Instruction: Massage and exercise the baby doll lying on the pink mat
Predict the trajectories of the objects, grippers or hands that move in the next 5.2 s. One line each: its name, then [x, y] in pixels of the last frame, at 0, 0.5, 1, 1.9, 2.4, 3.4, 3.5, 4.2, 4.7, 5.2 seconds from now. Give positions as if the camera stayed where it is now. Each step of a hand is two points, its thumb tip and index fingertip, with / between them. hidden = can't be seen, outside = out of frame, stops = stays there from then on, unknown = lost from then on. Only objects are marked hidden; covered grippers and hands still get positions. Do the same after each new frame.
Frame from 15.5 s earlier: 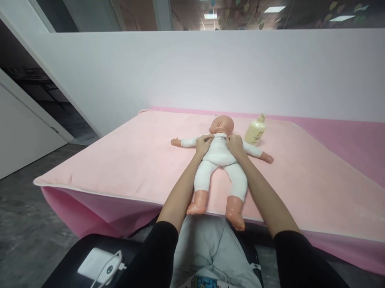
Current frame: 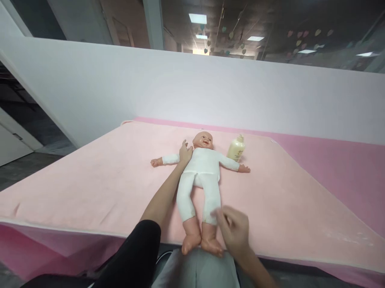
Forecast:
left hand: [192, 147]/[187, 140] [187, 159]/[191, 157] [195, 141]/[197, 138] [198, 135]/[202, 131] stops
right hand: [217, 209]/[214, 224] [208, 166]/[206, 170] [216, 140]/[213, 142] [208, 136]/[205, 132] stops

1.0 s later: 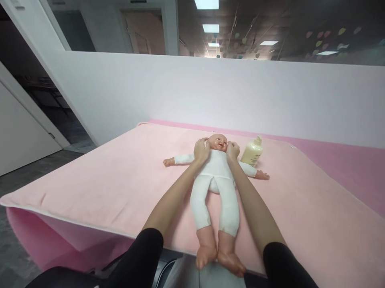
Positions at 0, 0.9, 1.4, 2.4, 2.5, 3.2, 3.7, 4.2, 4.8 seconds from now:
left hand: [208, 142]/[210, 140] [211, 137]/[215, 133] [214, 137]/[216, 133] [215, 137]/[216, 133] [213, 137]/[216, 133] [211, 136]/[215, 133] [214, 135]/[216, 133] [213, 137]/[216, 133] [215, 144]/[210, 134]
right hand: [230, 143]/[227, 144] [221, 138]/[218, 134] [219, 138]/[219, 135] [219, 139]/[220, 135] [219, 139]/[220, 135] [222, 138]/[220, 135] [222, 138]/[221, 135] [220, 138]/[221, 135] [216, 143]/[222, 135]

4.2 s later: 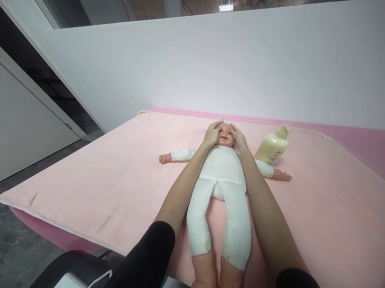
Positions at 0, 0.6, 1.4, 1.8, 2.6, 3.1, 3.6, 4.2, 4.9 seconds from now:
left hand: [219, 127]/[224, 121] [222, 137]/[217, 123] [214, 131]/[216, 125] [222, 141]/[215, 125] [220, 137]/[215, 125] [218, 135]/[216, 125] [216, 133]/[214, 126] [220, 139]/[214, 125] [216, 134]/[209, 123]
right hand: [229, 129]/[230, 125] [223, 135]/[232, 124] [228, 136]/[232, 127] [229, 136]/[231, 127] [226, 138]/[231, 127] [230, 134]/[231, 127] [226, 138]/[231, 127] [225, 140]/[231, 128] [233, 133]/[231, 128]

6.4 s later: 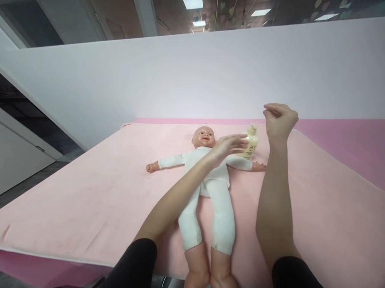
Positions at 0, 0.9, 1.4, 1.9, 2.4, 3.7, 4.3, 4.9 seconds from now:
left hand: [240, 133]/[247, 135] [245, 121]/[261, 132] [218, 174]/[223, 171] [206, 166]/[201, 155] [194, 163]/[196, 156] [201, 165]/[200, 156] [188, 166]/[196, 157] [207, 179]/[218, 181]
right hand: [266, 109]/[262, 106] [250, 124]/[245, 123] [252, 121]/[248, 124] [224, 138]/[218, 143] [199, 173]/[194, 167] [219, 164]/[216, 158] [205, 172]/[201, 165] [220, 165]/[214, 157]

